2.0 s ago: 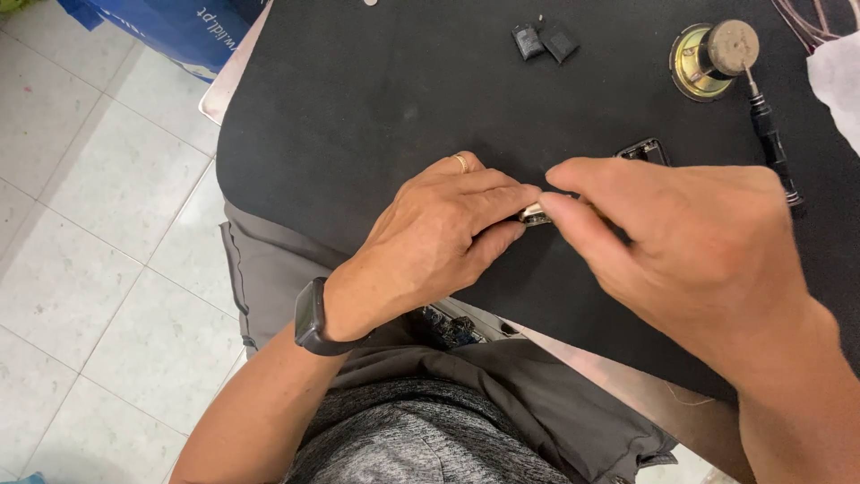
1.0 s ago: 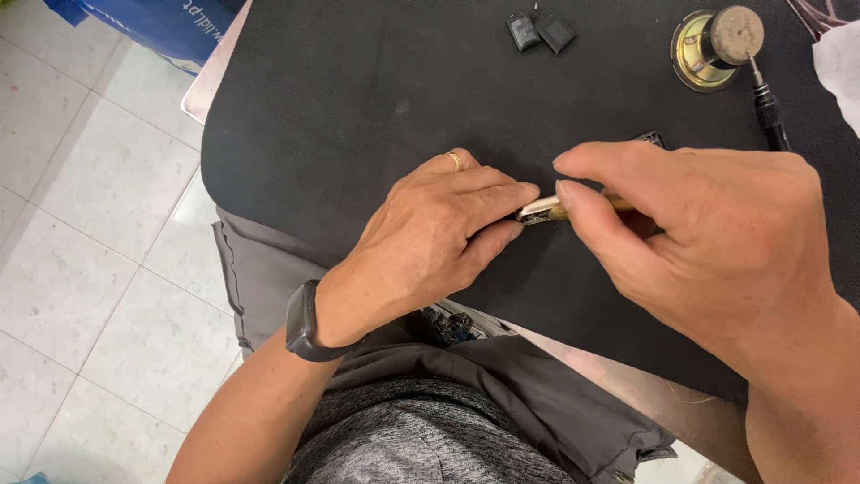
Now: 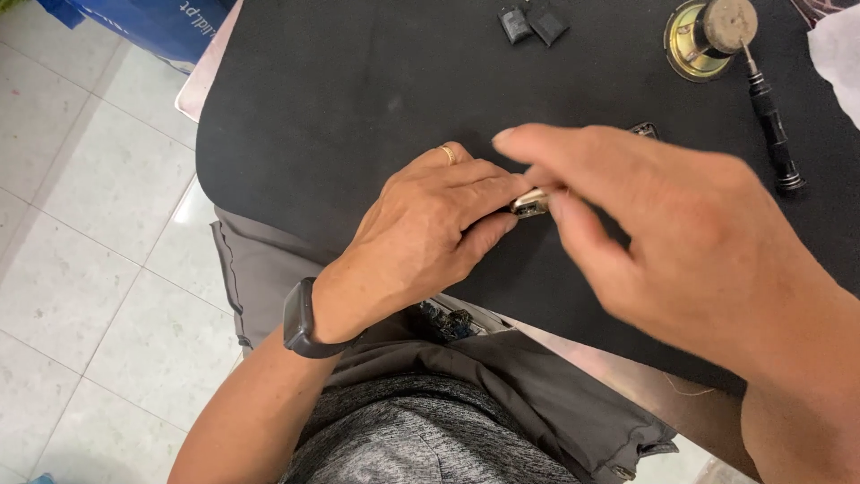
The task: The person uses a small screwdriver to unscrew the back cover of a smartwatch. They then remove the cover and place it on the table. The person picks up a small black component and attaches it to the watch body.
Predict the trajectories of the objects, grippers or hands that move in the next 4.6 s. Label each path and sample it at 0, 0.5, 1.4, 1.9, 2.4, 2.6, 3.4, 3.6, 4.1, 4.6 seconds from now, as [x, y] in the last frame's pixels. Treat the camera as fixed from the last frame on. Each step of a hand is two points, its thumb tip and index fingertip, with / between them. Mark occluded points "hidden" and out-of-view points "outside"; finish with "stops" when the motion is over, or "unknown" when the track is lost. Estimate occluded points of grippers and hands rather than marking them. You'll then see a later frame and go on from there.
right hand: [562, 194]/[510, 143] [549, 157]/[542, 149] [540, 173]/[535, 162] [575, 188]/[532, 150] [537, 173]/[555, 150] [566, 192]/[532, 157] [575, 176]/[547, 159] [579, 172]/[547, 163] [582, 176]/[548, 161] [563, 149]/[534, 153]

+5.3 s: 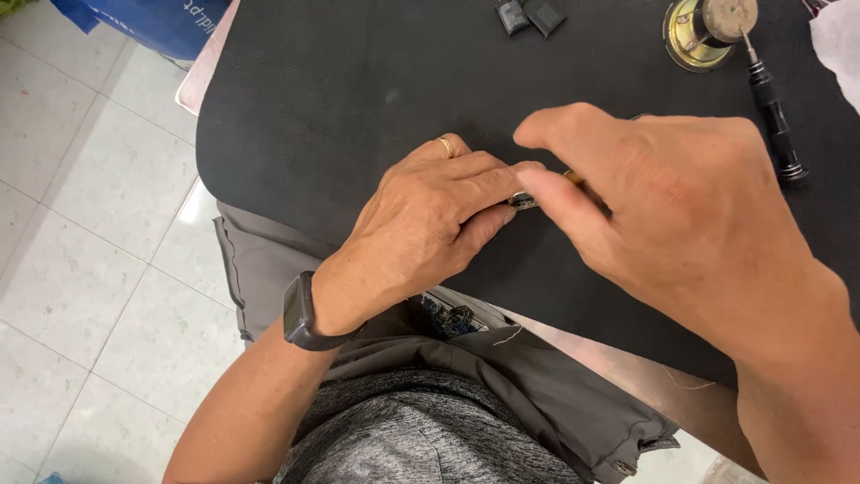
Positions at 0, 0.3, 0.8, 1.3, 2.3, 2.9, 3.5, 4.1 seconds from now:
gold smartwatch body: [524, 199] [526, 199] [531, 200] [539, 182] [551, 180] [553, 206] [549, 215] [550, 214]
small gold screwdriver: [576, 180] [605, 192] [653, 212] [701, 232] [702, 248] [699, 250] [673, 242] [679, 218]
left hand: [513, 201]/[540, 176] [525, 201]/[520, 212] [518, 208]/[525, 197] [505, 186]/[537, 154] [537, 208]/[539, 147] [553, 237]/[538, 178] [549, 239]/[539, 190] [550, 246]/[535, 190]
right hand: [532, 160]/[541, 140] [553, 187]/[507, 160] [621, 180]/[584, 155] [656, 230]/[657, 166] [668, 244]/[672, 183] [671, 242]/[678, 176] [658, 226]/[652, 236] [674, 196]/[664, 207]

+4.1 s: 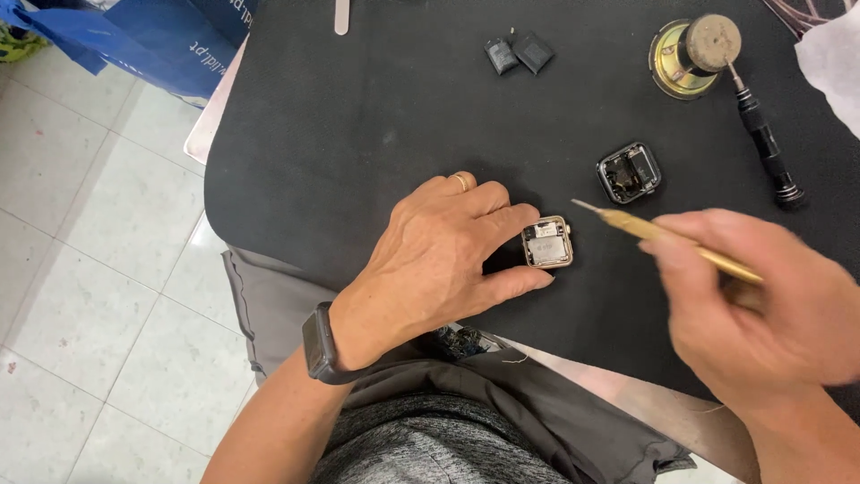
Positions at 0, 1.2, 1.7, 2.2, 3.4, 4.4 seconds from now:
gold smartwatch body: [547, 243] [553, 243] [550, 270] [542, 265] [535, 254] [536, 232]
small gold screwdriver: [675, 242] [694, 277] [701, 281] stops
left hand: [549, 274]/[531, 220] [549, 292]/[523, 197] [560, 300]/[546, 236] [553, 306]/[541, 240] [548, 289]/[528, 226] [529, 255]/[531, 207]
right hand: [669, 220]/[660, 232] [691, 215]/[685, 185] [663, 273]/[662, 221] [665, 255]/[665, 223] [668, 260]/[669, 216] [669, 263]/[668, 217]

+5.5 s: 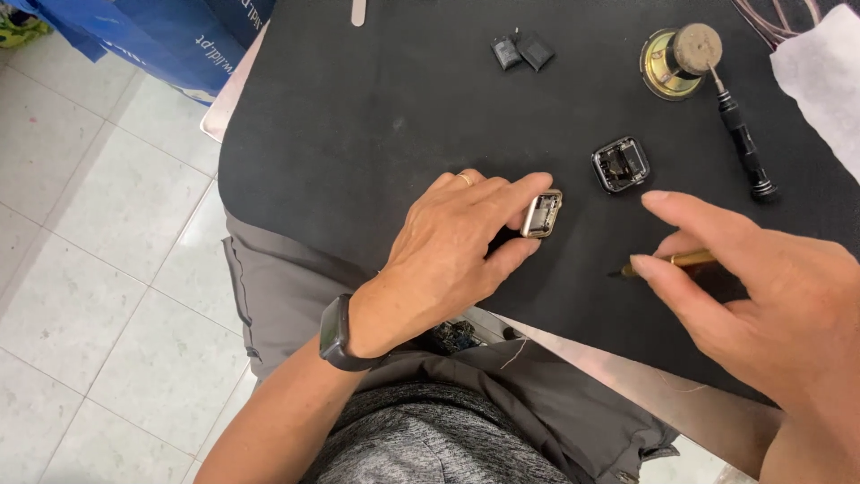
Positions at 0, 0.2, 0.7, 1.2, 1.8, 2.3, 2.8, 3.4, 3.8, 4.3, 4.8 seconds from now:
gold smartwatch body: [542, 214] [540, 211] [566, 212] [563, 217] [564, 215] [555, 213] [552, 223] [550, 221] [559, 214] [557, 216] [549, 222]
small gold screwdriver: [687, 259] [682, 260] [680, 229] [663, 232] [628, 178] [590, 176] hidden hidden hidden [606, 176] [607, 173]
left hand: [530, 240]/[547, 188] [528, 238]/[545, 187] [550, 240]/[577, 208] [548, 244]/[589, 197] [547, 240]/[599, 205] [546, 233]/[597, 192] [545, 232]/[531, 220] [541, 236]/[525, 226] [547, 236]/[525, 225] [552, 236]/[567, 221] [543, 235]/[527, 230]
right hand: [650, 242]/[659, 200] [650, 250]/[655, 203] [659, 204]/[704, 169] [648, 203]/[676, 180] [589, 174]/[605, 143] [600, 174]/[548, 123] [583, 197]/[541, 166] [564, 182]/[541, 162] [579, 150]/[585, 149] [587, 174]/[577, 130] [564, 184]/[542, 181]

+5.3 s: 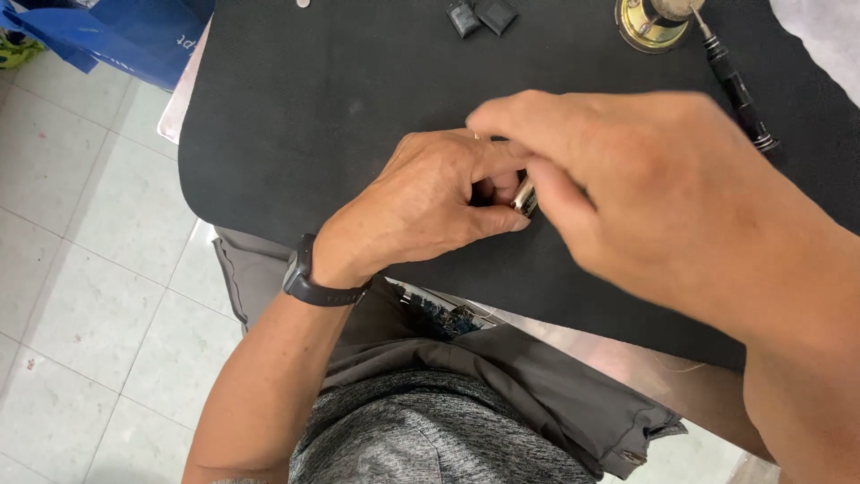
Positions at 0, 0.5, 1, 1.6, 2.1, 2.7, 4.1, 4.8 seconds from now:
small gold screwdriver: [570, 143] [571, 140] [560, 158] hidden hidden hidden hidden hidden
left hand: [518, 219]/[514, 202] [516, 219]/[553, 181] [522, 217]/[577, 157] [518, 217]/[506, 207] [517, 217]/[501, 209] [514, 216]/[552, 185] [513, 215]/[569, 173] [515, 219]/[497, 208]
right hand: [545, 157]/[485, 129] [573, 130]/[530, 105] [561, 143]/[522, 134] [543, 126]/[522, 135] [560, 161]/[485, 135] [549, 152]/[511, 146] [559, 129]/[545, 122] [557, 141]/[535, 161]

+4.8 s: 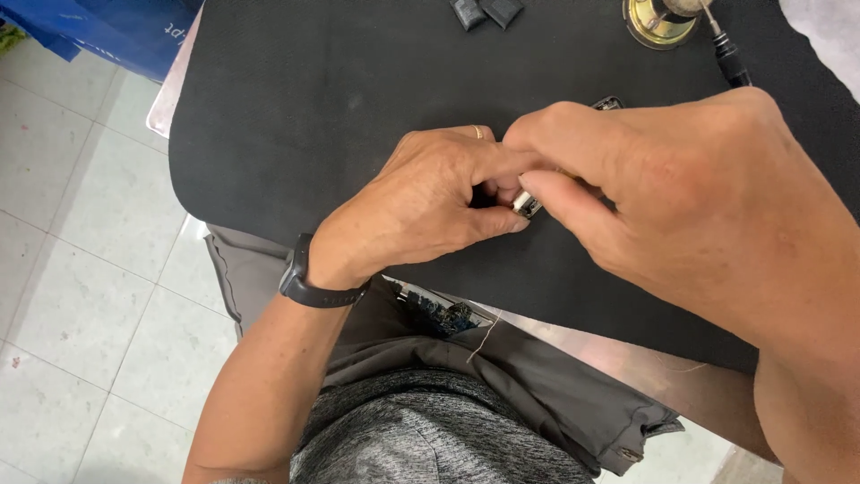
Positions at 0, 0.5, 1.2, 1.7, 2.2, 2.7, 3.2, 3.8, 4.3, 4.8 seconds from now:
left hand: [517, 220]/[500, 209] [517, 220]/[501, 208] [517, 219]/[515, 201] [515, 218]/[505, 204] [516, 219]/[503, 203] [515, 219]/[517, 204] [515, 218]/[514, 203] [514, 215]/[539, 200] [518, 217]/[498, 209] [520, 217]/[511, 206]
right hand: [563, 141]/[541, 161] [559, 135]/[549, 173] [555, 136]/[544, 171] [569, 140]/[545, 172] [553, 140]/[551, 174] [557, 141]/[557, 170] [554, 136]/[566, 177] [574, 117]/[548, 150] [597, 123]/[576, 188] [596, 124]/[575, 189]

